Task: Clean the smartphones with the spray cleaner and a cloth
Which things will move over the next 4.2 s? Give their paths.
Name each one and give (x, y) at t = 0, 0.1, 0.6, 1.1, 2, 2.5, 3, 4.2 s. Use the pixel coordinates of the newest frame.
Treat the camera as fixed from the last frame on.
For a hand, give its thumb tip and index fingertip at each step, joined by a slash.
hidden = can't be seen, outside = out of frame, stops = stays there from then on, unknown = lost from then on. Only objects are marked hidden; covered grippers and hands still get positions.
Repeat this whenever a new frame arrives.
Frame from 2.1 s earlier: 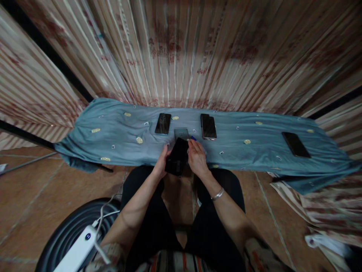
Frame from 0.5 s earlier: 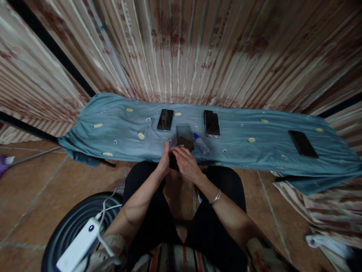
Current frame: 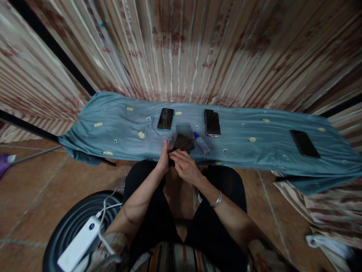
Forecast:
black smartphone: (181, 148) (181, 147) (178, 146) (172, 145) (179, 144) (181, 142) (183, 141) (185, 137)
small white cloth: hidden hidden hidden (183, 156) (192, 164) (194, 162) (196, 160) (194, 154)
left hand: (165, 142)/(176, 146) (165, 142)/(177, 145) (163, 138)/(179, 140) (157, 137)/(174, 136) (167, 136)/(181, 138) (172, 134)/(183, 136) (171, 136)/(183, 135) (181, 151)/(182, 149)
right hand: (176, 161)/(167, 157) (177, 161)/(167, 158) (174, 165)/(165, 162) (187, 158)/(178, 152) (188, 151)/(186, 154) (189, 150)/(189, 151) (191, 147)/(192, 150) (191, 140)/(191, 145)

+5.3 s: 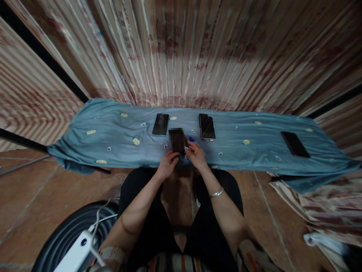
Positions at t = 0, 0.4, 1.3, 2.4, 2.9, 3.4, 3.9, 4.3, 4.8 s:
black smartphone: (178, 141) (178, 141) (177, 142) (179, 143) (180, 143) (180, 141) (178, 144) (173, 152) (183, 140)
small white cloth: (187, 152) hidden hidden (190, 165) (192, 167) (191, 165) (194, 168) (192, 173) (197, 165)
right hand: (184, 150)/(185, 142) (187, 149)/(186, 142) (189, 152)/(188, 149) (183, 148)/(183, 157) (184, 152)/(187, 161) (185, 151)/(187, 158) (187, 155)/(191, 161) (183, 163)/(186, 169) (190, 153)/(195, 159)

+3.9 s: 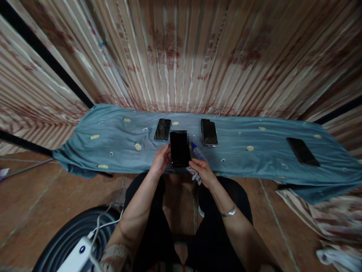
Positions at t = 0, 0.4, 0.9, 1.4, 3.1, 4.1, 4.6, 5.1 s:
black smartphone: (180, 150) (174, 158) (185, 146) (190, 144) (201, 155) (214, 134) (213, 130) (210, 130)
small white cloth: (195, 175) (193, 180) (199, 173) (201, 171) (217, 171) (223, 158) (222, 154) hidden
left hand: (170, 143)/(172, 144) (162, 142)/(165, 140) (174, 145)/(176, 149) (186, 160)/(181, 154) (193, 168)/(190, 162) (212, 142)/(208, 139) (211, 137)/(207, 135) (206, 139)/(204, 136)
right hand: (188, 162)/(192, 168) (184, 170)/(188, 176) (192, 160)/(196, 166) (195, 156)/(199, 164) (211, 154)/(209, 159) (222, 144)/(222, 143) (221, 139)/(219, 138) (218, 142)/(217, 138)

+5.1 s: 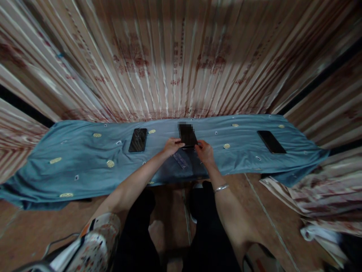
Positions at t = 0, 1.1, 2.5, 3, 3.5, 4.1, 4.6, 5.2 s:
small white cloth: hidden (195, 156) (151, 160) (150, 159) (149, 159) (152, 160) (152, 163) (152, 163)
clear spray bottle with blue nozzle: (180, 159) (180, 159) (179, 156) (178, 161) (169, 167) (166, 168) hidden hidden
left hand: (185, 144)/(183, 142) (177, 151)/(175, 146) (152, 157)/(150, 154) (150, 155)/(149, 155) (145, 154)/(147, 153) (147, 157)/(153, 155) stops
right hand: (197, 146)/(195, 142) (194, 145)/(193, 140) (178, 158)/(177, 154) (171, 156)/(173, 155) (161, 152)/(162, 156) (157, 159)/(158, 150) (162, 163)/(157, 154) (162, 162)/(157, 155)

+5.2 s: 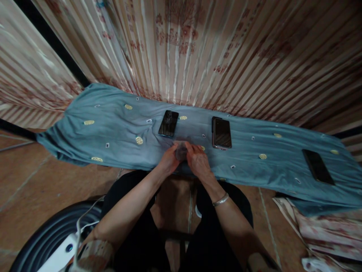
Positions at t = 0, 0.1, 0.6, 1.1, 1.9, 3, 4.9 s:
small white cloth: (180, 150) (180, 150) (180, 150) (175, 145) (171, 142) (189, 145) (196, 144)
clear spray bottle with blue nozzle: hidden hidden hidden (191, 153) (197, 149) (205, 152) (205, 152)
left hand: (178, 144)/(184, 144) (178, 143)/(184, 144) (178, 144)/(184, 144) (172, 142)/(174, 140) (168, 140)/(169, 137) (186, 139)/(188, 140) (184, 134)/(185, 132)
right hand: (189, 152)/(184, 143) (190, 152)/(184, 142) (190, 152)/(185, 143) (189, 152)/(188, 139) (195, 152)/(197, 141) (194, 141)/(190, 141) (199, 138)/(195, 138)

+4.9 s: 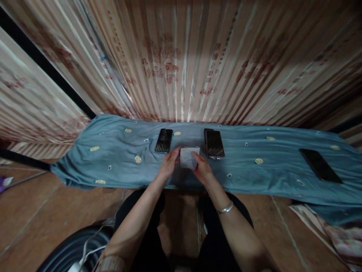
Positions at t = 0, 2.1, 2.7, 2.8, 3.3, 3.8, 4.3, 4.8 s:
small white cloth: (189, 157) hidden (209, 139) (206, 138) (186, 147) (182, 152) (196, 148) (201, 149)
smartphone with blue gradient back: (164, 140) (176, 146) (189, 155) (191, 157) (185, 159) (184, 155) (187, 155) (190, 155)
left hand: (177, 149)/(179, 147) (172, 151)/(173, 149) (186, 161)/(188, 158) (188, 161)/(190, 160) (185, 159)/(189, 158) (184, 160)/(184, 155) (192, 170)/(181, 152) (192, 173)/(185, 152)

